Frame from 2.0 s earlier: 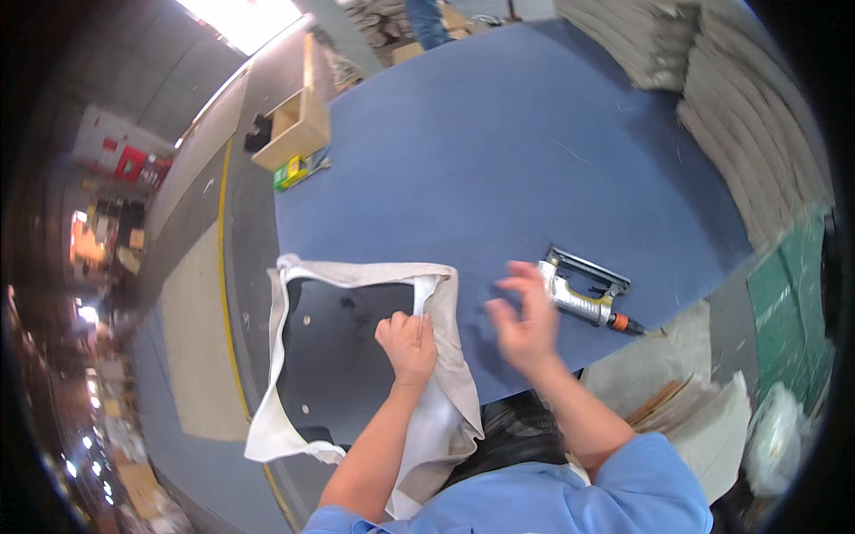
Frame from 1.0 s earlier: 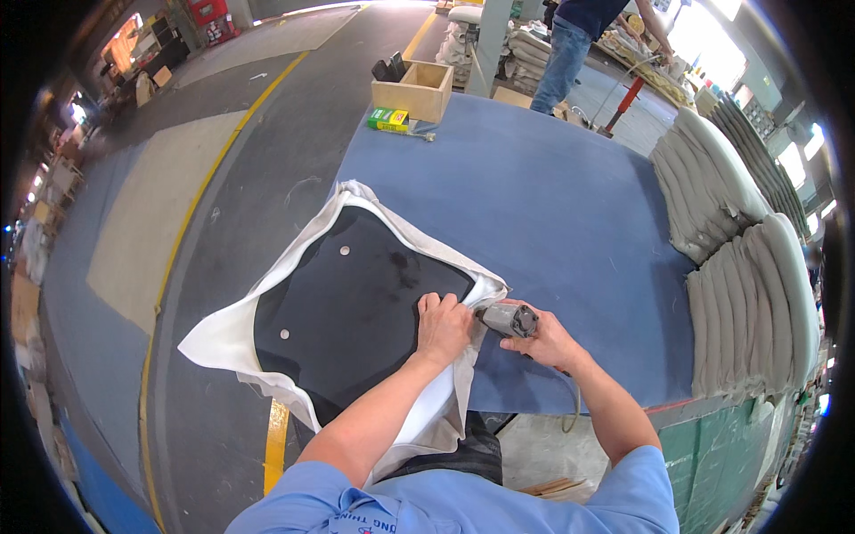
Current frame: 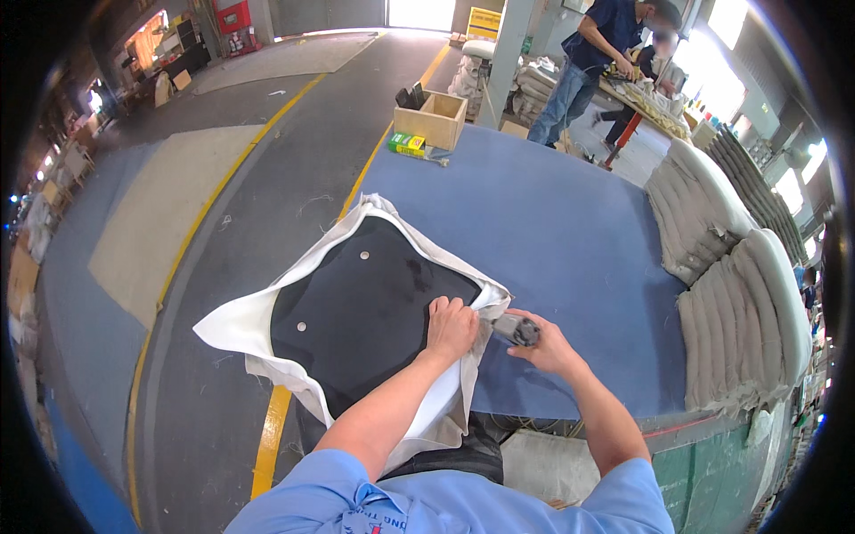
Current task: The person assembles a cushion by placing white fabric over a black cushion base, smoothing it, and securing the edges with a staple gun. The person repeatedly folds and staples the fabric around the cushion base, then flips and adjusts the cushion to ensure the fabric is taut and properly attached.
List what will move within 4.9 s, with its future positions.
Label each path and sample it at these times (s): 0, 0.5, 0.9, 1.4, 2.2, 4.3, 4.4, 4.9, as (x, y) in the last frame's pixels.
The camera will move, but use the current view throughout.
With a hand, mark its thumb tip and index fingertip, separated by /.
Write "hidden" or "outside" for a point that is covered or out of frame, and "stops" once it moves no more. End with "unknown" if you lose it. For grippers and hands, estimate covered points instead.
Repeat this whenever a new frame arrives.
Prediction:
silver pneumatic staple gun: (516, 330) (558, 365) (576, 368) stops
white fabric cushion with black base: (358, 318) (371, 321) (374, 315) (438, 262) (455, 353) (329, 367) (325, 382) (331, 400)
left hand: (476, 312)/(468, 320) (299, 362)/(294, 357) (302, 359)/(309, 360) (330, 281)/(344, 283) (388, 350)/(466, 267) (202, 475)/(206, 434) (195, 468)/(206, 432) (193, 456)/(204, 435)
right hand: (509, 351)/(506, 310) (534, 341)/(537, 309) (491, 259)/(484, 271) (680, 315)/(640, 254) (646, 378)/(556, 191) (340, 432)/(373, 261) (342, 493)/(376, 348) (334, 533)/(359, 477)

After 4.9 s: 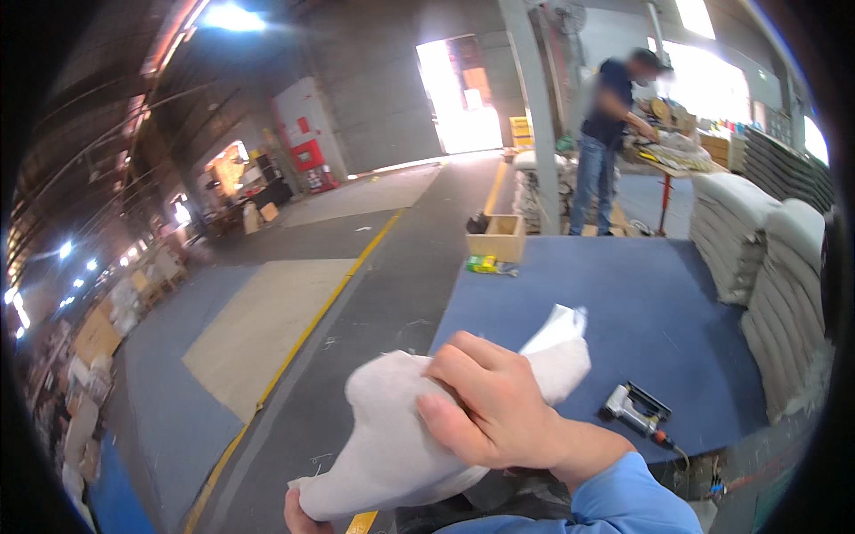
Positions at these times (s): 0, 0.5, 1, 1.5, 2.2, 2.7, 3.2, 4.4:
white fabric cushion with black base: (427, 427) (395, 410) (365, 425) (386, 447) (428, 308) (515, 241) (613, 142) (730, 177)
left hand: (294, 487)/(307, 476) (334, 476)/(305, 440) (298, 463)/(278, 444) (289, 453)/(294, 453) (316, 403)/(317, 361) (533, 357)/(486, 298) (607, 270)/(591, 211) (533, 427)/(523, 401)
right hand: (420, 400)/(438, 382) (395, 351)/(397, 335) (515, 395)/(515, 396) (467, 469)/(443, 482) (577, 393)/(538, 372) (537, 425)/(503, 407) (684, 290)/(678, 255) (762, 190)/(767, 208)

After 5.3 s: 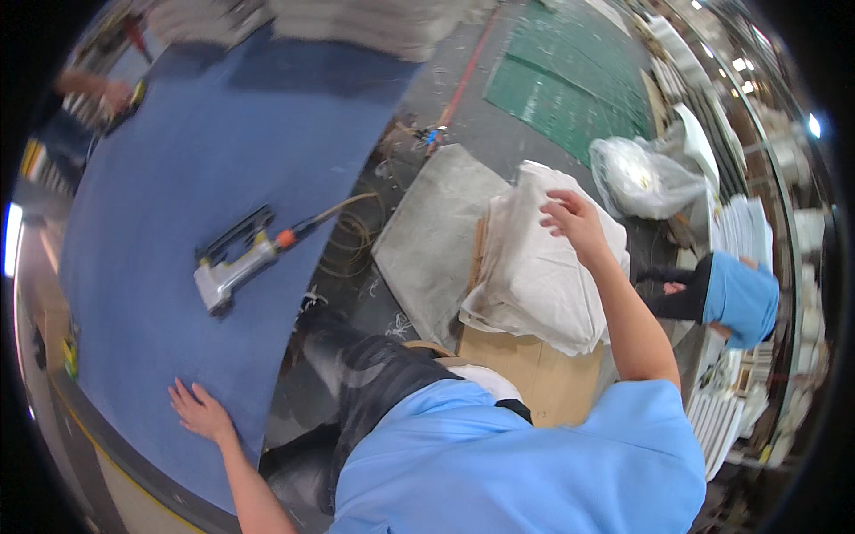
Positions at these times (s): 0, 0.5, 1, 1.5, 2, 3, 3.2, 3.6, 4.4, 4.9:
white fabric cushion with black base: (548, 260) (548, 260) (603, 266) (601, 262) (606, 254) (525, 141) (294, 299) (192, 476) (189, 513) (94, 467)
left hand: (193, 381)/(172, 375) (190, 404)/(180, 392) (201, 424)/(187, 415) (214, 426)/(197, 411) (219, 444)/(207, 435) (380, 384)/(334, 376) (346, 411)/(328, 425) (263, 510)/(219, 533) (272, 528)/(255, 515) (306, 491)/(302, 487)
right hand: (546, 203)/(544, 195) (536, 302)/(523, 310) (554, 304)/(536, 302) (559, 299)/(543, 293) (581, 284)/(564, 276) (677, 199)/(647, 163) (564, 175)/(495, 161) (164, 375)/(177, 358) (188, 523)/(108, 523) unknown

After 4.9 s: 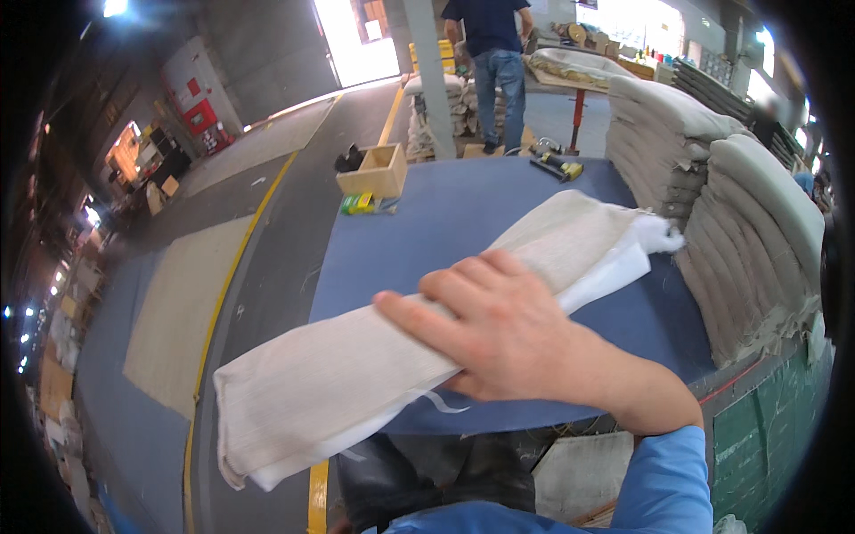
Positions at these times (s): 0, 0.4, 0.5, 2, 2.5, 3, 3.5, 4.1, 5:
white fabric cushion with black base: (441, 334) (455, 268) (456, 266) (410, 296) (407, 314) (384, 283) (337, 310) (313, 329) (326, 307)
left hand: (356, 474)/(347, 465) (410, 347)/(395, 342) (415, 334)/(399, 329) (244, 401)/(176, 344) (252, 401)/(181, 347) (219, 365)/(195, 338) (167, 403)/(100, 312) (366, 228)/(405, 175) (387, 179)/(403, 155)
right hand: (444, 364)/(393, 302) (414, 288)/(371, 207) (410, 277)/(371, 197) (382, 355)/(326, 284) (571, 314)/(651, 233) (482, 306)/(508, 294) (440, 315)/(484, 235) (409, 322)/(453, 243) (464, 175)/(445, 163)

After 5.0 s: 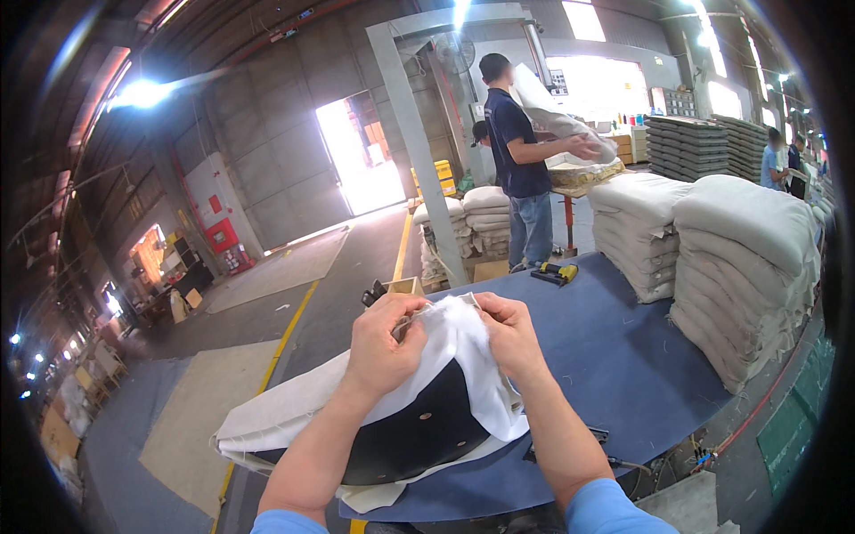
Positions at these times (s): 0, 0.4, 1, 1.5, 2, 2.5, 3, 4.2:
silver pneumatic staple gun: (594, 445) (594, 445) (594, 445) (567, 444) (604, 437) stops
white fabric cushion with black base: (381, 407) (384, 402) (425, 413) (401, 408) (353, 420) (396, 431) (416, 431) (460, 456)
left hand: (417, 320)/(426, 303) (445, 329)/(455, 319) (428, 391)/(444, 384) (449, 371)/(459, 365) (446, 399)/(450, 387) (281, 517)/(256, 506) (290, 460)/(289, 456) (351, 444)/(355, 456)
right hand: (468, 309)/(454, 302) (487, 323)/(480, 316) (478, 413)/(479, 396) (560, 459)/(565, 449) (524, 421)/(542, 327) (531, 399)/(532, 378) (521, 424)/(522, 391) (504, 390)/(512, 391)

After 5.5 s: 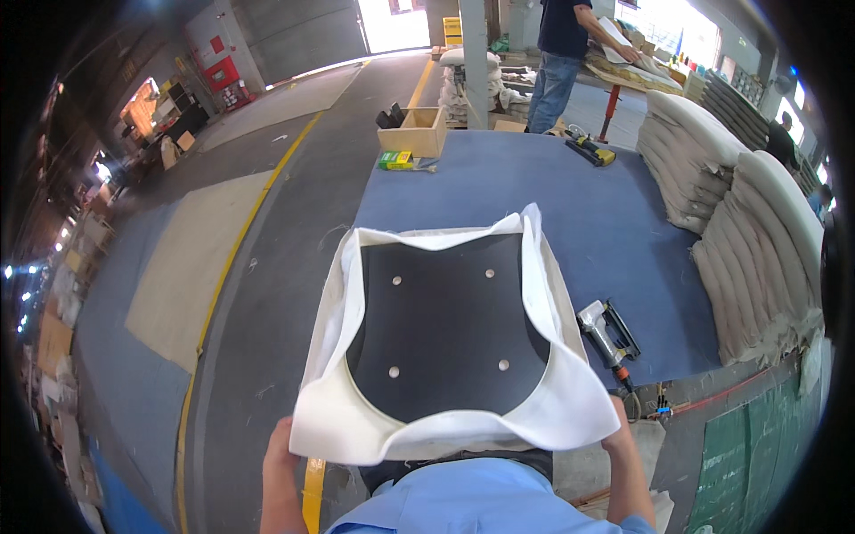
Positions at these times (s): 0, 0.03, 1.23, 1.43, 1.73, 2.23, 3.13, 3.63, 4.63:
silver pneumatic staple gun: (608, 335) (608, 335) (608, 335) (608, 335) (608, 335) (608, 335) (604, 328) (561, 250) (594, 276)
left hand: (308, 418)/(318, 419) (310, 423)/(318, 423) (504, 241)/(499, 233) (509, 237)/(506, 234) (509, 233)/(511, 229) (511, 237)/(511, 233) (522, 264)/(521, 248) (520, 263)/(520, 253) (514, 256)/(514, 243)
right hand: (583, 409)/(578, 405) (581, 413)/(577, 409) (521, 247)/(527, 240) (527, 244)/(530, 241) (530, 243)/(532, 238) (513, 252)/(511, 251) (597, 343)/(603, 329) (547, 251)/(551, 247) (586, 288)/(591, 251)

